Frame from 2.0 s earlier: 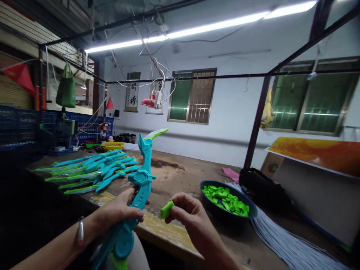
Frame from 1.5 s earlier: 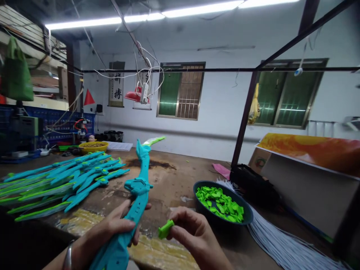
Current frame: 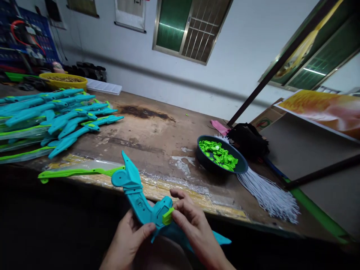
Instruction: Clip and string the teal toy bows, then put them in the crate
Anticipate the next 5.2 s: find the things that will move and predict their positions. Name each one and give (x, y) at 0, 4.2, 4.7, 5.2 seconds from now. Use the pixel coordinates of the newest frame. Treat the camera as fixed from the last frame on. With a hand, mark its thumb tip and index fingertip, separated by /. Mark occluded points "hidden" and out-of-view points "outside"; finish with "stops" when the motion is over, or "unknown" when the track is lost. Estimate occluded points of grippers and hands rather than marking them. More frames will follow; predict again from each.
teal toy bow with green tips: (156, 215) hidden (147, 216) (143, 232)
green plastic clip: hidden hidden (173, 187) (155, 221)
right hand: (172, 210)/(173, 220) (204, 143)/(205, 147) (178, 190)/(176, 193) (159, 218)/(151, 222)

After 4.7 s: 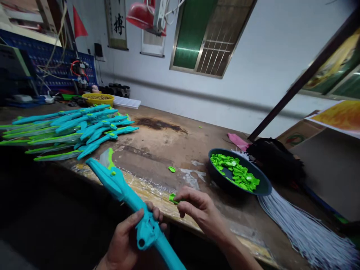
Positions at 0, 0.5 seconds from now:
teal toy bow with green tips: (145, 224) (140, 240)
green plastic clip: (173, 199) (151, 230)
left hand: (145, 208)/(152, 208) (138, 218)/(146, 215)
right hand: (177, 202)/(176, 205) (155, 228)/(147, 230)

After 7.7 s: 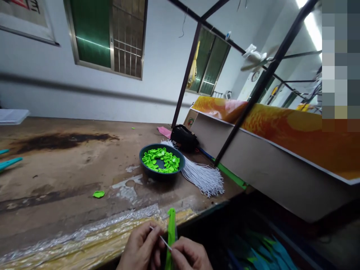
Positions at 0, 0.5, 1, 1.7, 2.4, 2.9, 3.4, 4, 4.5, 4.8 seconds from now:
teal toy bow with green tips: (171, 236) (172, 237) (173, 239) (176, 245) outside hidden hidden hidden hidden hidden
white bow string: (164, 241) (171, 223) (177, 217) (178, 218) (121, 231) outside hidden outside hidden hidden
left hand: (164, 226)/(166, 233) (166, 214)/(168, 210) (177, 215)/(174, 212) (178, 216)/(178, 213) (29, 240)/(31, 249) unknown

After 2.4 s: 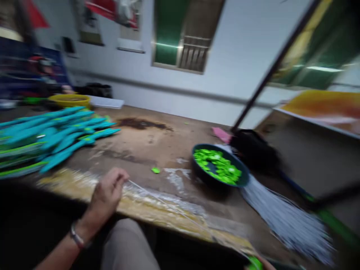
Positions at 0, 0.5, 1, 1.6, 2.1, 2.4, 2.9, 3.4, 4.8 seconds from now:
teal toy bow with green tips: outside outside (41, 262) (41, 259) outside outside outside outside outside
white bow string: (174, 208) (72, 260) (57, 214) (70, 211) (5, 251) outside outside outside (51, 226)
left hand: (126, 179)/(126, 185) outside/(2, 244) (46, 200)/(59, 210) (45, 210)/(59, 213) outside outside outside outside (50, 228)/(60, 225)

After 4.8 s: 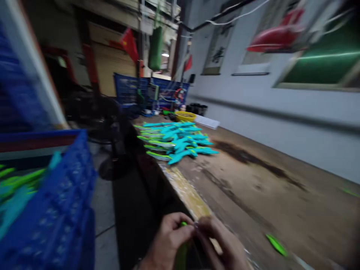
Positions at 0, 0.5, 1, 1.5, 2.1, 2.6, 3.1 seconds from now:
teal toy bow with green tips: (182, 251) (194, 255) (191, 253) (196, 260) (200, 261) (200, 265) (200, 266)
white bow string: (196, 227) (207, 259) (205, 263) (210, 263) (211, 258) (208, 231) hidden
left hand: (196, 227)/(195, 227) (204, 228)/(202, 235) (200, 227)/(197, 233) (209, 232)/(205, 237) (210, 227)/(208, 237) stops
right hand: (201, 235)/(201, 241) (202, 227)/(205, 234) (211, 239)/(204, 242) (213, 232)/(212, 235) (217, 238)/(209, 233) (211, 232)/(205, 237) (213, 239)/(208, 226)

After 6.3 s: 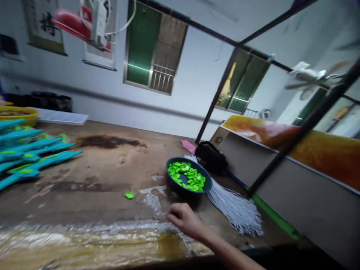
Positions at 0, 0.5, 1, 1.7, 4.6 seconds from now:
teal toy bow with green tips: hidden hidden (7, 253) outside hidden
green plastic clip: (129, 195) (129, 195) (127, 196) outside hidden
right hand: (172, 214)/(172, 219) (166, 177)/(167, 176) (123, 199)/(126, 199) outside (183, 166)/(184, 165)

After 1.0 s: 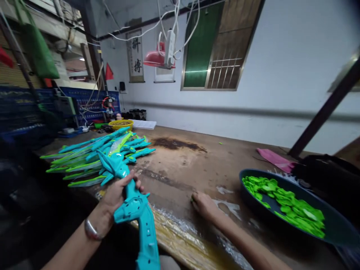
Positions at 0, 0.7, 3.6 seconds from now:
teal toy bow with green tips: (135, 206) (156, 244) hidden
green plastic clip: (193, 200) (163, 256) hidden
left hand: (136, 173)/(137, 178) (158, 198)/(159, 208) unknown
right hand: (190, 201)/(192, 202) (165, 254)/(165, 241) (273, 188)/(276, 187)

